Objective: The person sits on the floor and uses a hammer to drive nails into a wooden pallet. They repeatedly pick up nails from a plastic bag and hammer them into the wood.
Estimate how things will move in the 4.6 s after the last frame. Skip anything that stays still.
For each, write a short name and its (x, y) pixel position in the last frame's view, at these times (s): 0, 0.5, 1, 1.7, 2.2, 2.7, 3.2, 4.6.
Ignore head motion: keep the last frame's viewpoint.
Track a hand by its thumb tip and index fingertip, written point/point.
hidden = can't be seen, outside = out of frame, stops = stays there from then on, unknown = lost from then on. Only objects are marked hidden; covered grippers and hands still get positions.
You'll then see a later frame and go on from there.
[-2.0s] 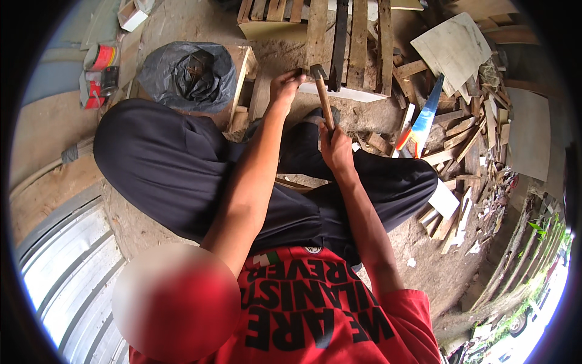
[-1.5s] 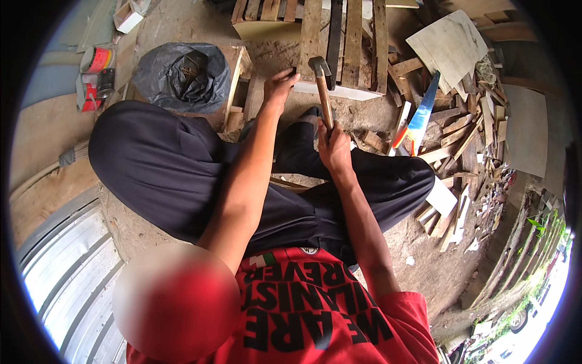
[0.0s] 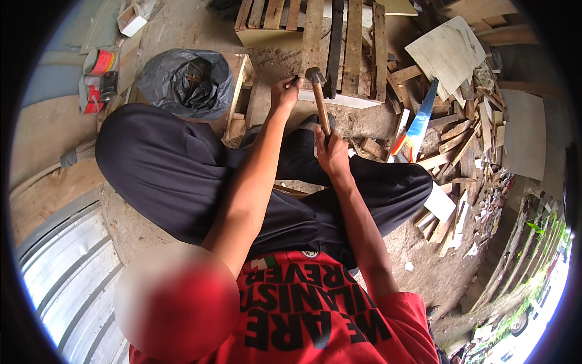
claw hammer with wooden handle: (320, 102) (320, 103) (327, 103) (321, 103) (323, 103) (317, 102) (323, 103) (388, 114)
left hand: (300, 77)/(300, 78) (301, 77)/(299, 76) (302, 77)/(299, 76) (304, 75)/(300, 77) (300, 77)/(299, 77) (303, 78)/(299, 77) (303, 79)/(298, 77) (331, 76)/(337, 72)
right hand: (318, 130)/(327, 139) (317, 129)/(325, 139) (323, 128)/(329, 141) (319, 129)/(326, 141) (319, 130)/(329, 141) (315, 130)/(326, 135) (317, 131)/(326, 139) (374, 127)/(362, 140)

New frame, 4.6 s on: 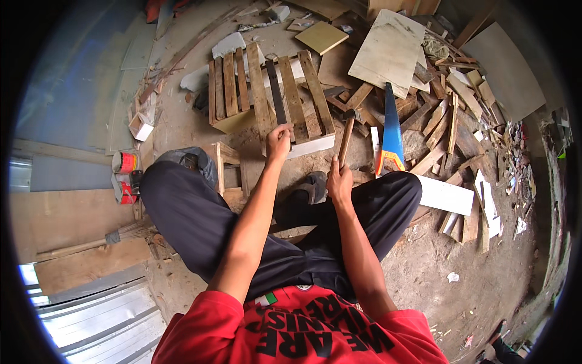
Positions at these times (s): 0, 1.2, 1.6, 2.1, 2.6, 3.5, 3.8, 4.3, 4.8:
claw hammer with wooden handle: (346, 138) (340, 139) (338, 139) (322, 141) (321, 142) (311, 149) (312, 147) (314, 150) (316, 151)
left hand: (291, 130)/(295, 124) (305, 134)/(303, 131) (305, 133)/(302, 130) (302, 135)/(302, 133) (304, 138)/(302, 135) stops
right hand: (338, 155)/(336, 171) (331, 159)/(334, 174) (328, 158)/(333, 175) (323, 164)/(323, 182) (323, 165)/(323, 184) (315, 172)/(320, 187) stops

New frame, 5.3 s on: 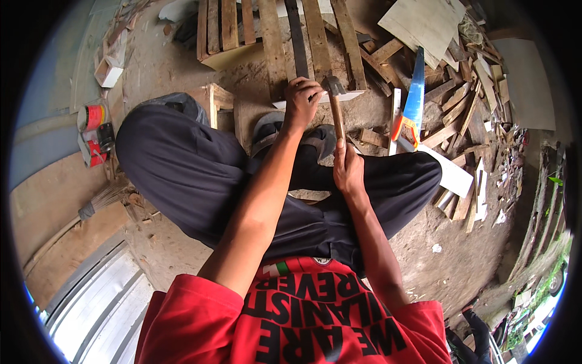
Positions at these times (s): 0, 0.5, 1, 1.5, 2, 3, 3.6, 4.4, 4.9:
claw hammer with wooden handle: (336, 113) (334, 109) (344, 112) (339, 113) (340, 114) (358, 112) (348, 116) (361, 115) (359, 108)
left hand: (321, 92)/(321, 89) (322, 91)/(320, 88) (311, 75)/(303, 65) (323, 78)/(291, 55) (323, 78)/(291, 55) unknown
right hand: (340, 140)/(340, 152) (340, 138)/(339, 152) (347, 139)/(342, 153) (344, 141)/(342, 155) (344, 142)/(342, 156) (348, 144)/(342, 152) (342, 144)/(337, 152) (350, 147)/(340, 151) (353, 135)/(345, 152)

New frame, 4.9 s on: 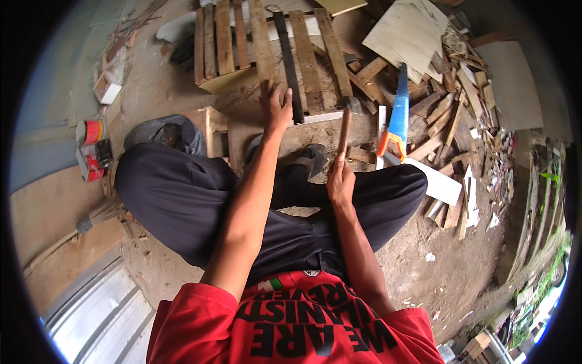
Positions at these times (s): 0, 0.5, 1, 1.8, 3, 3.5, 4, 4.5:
claw hammer with wooden handle: (346, 129) (284, 136) (271, 79) (271, 85) stops
dark plastic bag of nails: (167, 136) (167, 136) (181, 141) (188, 138) (183, 137) (183, 132) stops
left hand: (290, 90)/(282, 84) (196, 112)/(199, 115) (191, 148)/(179, 142) (185, 152)/(177, 150) (160, 128)/(159, 133) (180, 122)/(159, 130) (182, 138)/(161, 127) (181, 140)/(163, 127)
right hand: (340, 155)/(334, 171) (292, 160)/(300, 163) (279, 115)/(286, 94) (195, 144)/(192, 134) (198, 146)/(183, 131) (192, 135)/(188, 130) stops

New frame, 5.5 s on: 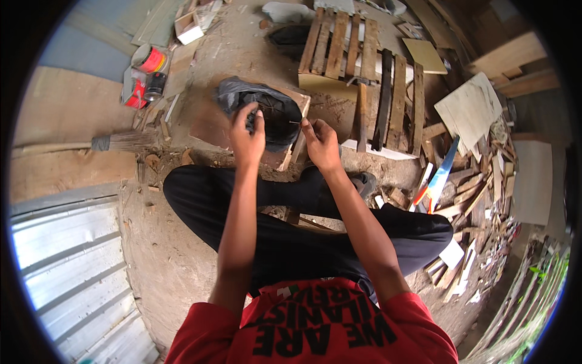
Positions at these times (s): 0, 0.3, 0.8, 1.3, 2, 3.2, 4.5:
claw hammer with wooden handle: (362, 107) (362, 107) (358, 105) (371, 106) (413, 117) (411, 152) (423, 100)
slatted wooden pallet: (366, 80) (366, 80) (366, 80) (366, 80) (364, 80) (407, 58) (398, 88)
small metal nail: (295, 123) (322, 139) hidden hidden hidden hidden hidden
left hand: (265, 114)/(260, 104) (317, 136)/(318, 135) (316, 148)/(317, 149) (319, 145)/(317, 152) (338, 82)/(333, 91) (385, 35)/(375, 43) (350, 117)/(358, 116)
right hand: (305, 120)/(305, 129) (329, 136)/(323, 146) (349, 134)/(365, 127) (369, 131)/(375, 135) (405, 138)/(405, 139) (392, 157)/(386, 154) (437, 124)/(441, 118)

